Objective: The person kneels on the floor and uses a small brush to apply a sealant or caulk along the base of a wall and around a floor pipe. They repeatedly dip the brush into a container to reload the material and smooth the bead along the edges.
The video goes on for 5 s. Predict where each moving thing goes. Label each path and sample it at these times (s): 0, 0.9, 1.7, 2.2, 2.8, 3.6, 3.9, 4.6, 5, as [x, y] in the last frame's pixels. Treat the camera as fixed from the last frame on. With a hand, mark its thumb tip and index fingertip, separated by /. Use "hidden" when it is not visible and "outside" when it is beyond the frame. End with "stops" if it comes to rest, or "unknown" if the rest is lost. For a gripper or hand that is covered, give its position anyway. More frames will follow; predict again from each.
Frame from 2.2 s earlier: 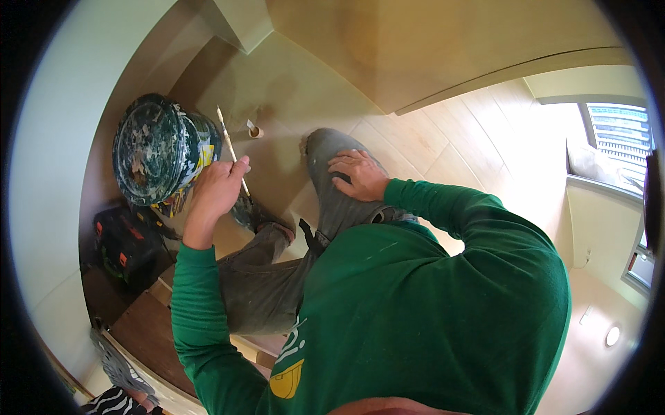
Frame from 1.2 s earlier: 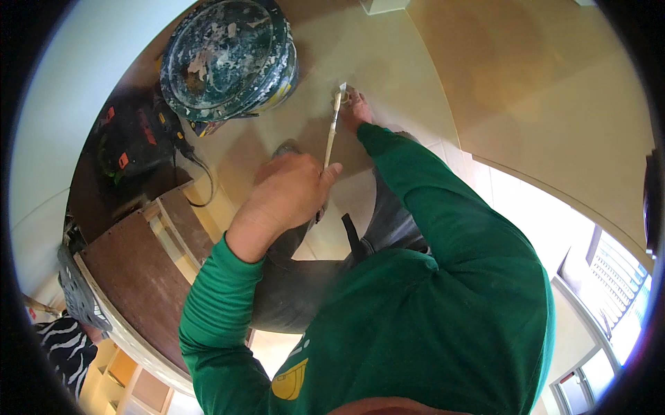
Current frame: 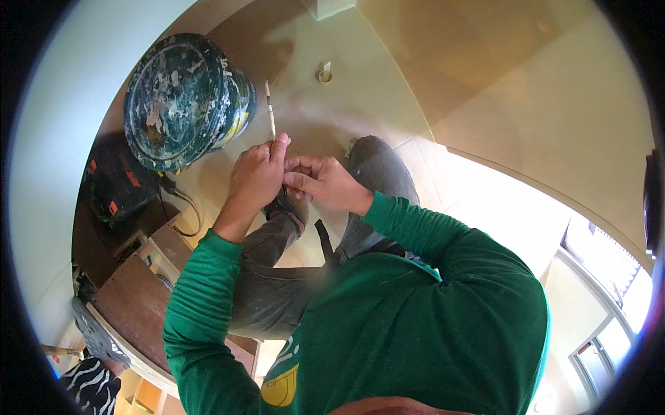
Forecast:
thin wooden paintbrush: [273, 127] [330, 83] stops
wide putty-stained scraper: [155, 120] [155, 120] [155, 120] [161, 115] [167, 110] [178, 100] [169, 98] [332, 177] [283, 299]
left hand: [283, 134]/[283, 149] [311, 167]/[291, 154] [311, 162]/[287, 154] [220, 115]/[204, 118] [168, 124]/[165, 128] [180, 108]/[174, 114] [175, 90]/[169, 92] [346, 203]/[342, 188] [282, 304]/[291, 289]
right hand: [286, 178]/[279, 177] [339, 98]/[341, 88] [334, 95]/[342, 94] [360, 104]/[370, 91] [378, 150]/[380, 144] [380, 144]/[384, 137] [382, 151]/[385, 139] [365, 272]/[374, 216] [361, 331]/[371, 274]

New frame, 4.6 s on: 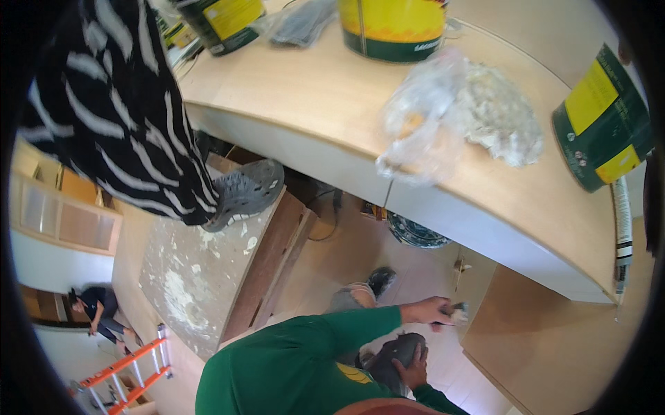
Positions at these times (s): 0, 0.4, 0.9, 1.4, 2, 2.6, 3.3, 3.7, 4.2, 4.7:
wide putty-stained scraper: [456, 311] [379, 334] [312, 405] [204, 380] [236, 313] [240, 276] [297, 256] [300, 265] [308, 268] [280, 306]
small dark metal scraper: hidden hidden hidden hidden hidden hidden hidden hidden [616, 100] [621, 112]
left hand: [450, 324]/[448, 318] [374, 335]/[376, 334] [305, 404]/[318, 394] [208, 367]/[228, 366] [239, 330]/[258, 308] [241, 292]/[259, 283] [287, 279]/[307, 265] [292, 286]/[311, 267] [295, 292]/[315, 269] [286, 319]/[305, 305]
right hand: [392, 363]/[422, 344] [371, 385]/[400, 365] [358, 412]/[372, 401] [456, 374]/[460, 369] [616, 97]/[613, 89] unknown

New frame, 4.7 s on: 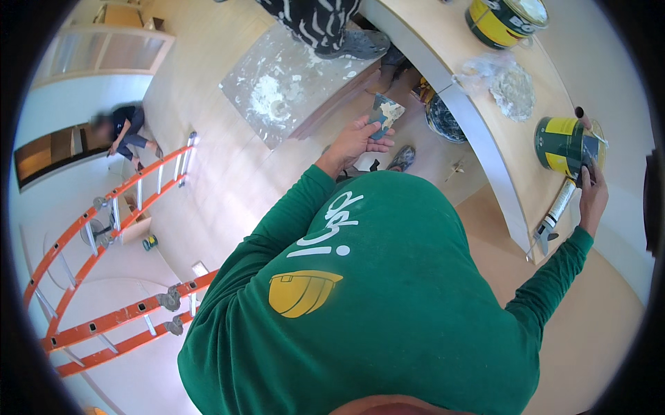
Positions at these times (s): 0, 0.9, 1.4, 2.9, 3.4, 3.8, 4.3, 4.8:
wide putty-stained scraper: [384, 114] [272, 124] [209, 93] outside outside outside stops
small dark metal scraper: [589, 168] [608, 181] [338, 90] outside outside outside outside outside
left hand: [378, 123]/[385, 122] [267, 134]/[276, 128] [205, 105]/[213, 99] outside outside outside outside outside
right hand: [584, 167]/[590, 159] [588, 175]/[594, 177] [333, 93]/[337, 95] outside outside outside outside outside

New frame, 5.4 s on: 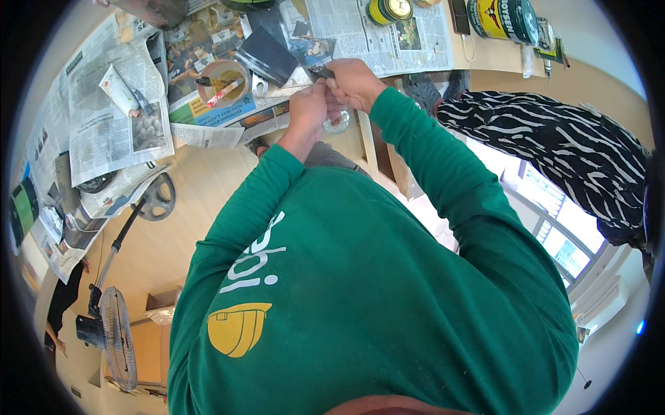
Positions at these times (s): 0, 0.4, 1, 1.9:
small dark metal scraper: [323, 72] [314, 54] [316, 55] [321, 62]
right hand: [318, 70]/[323, 76] [322, 55]/[322, 65] [320, 62]/[325, 65] [324, 51]/[324, 62]

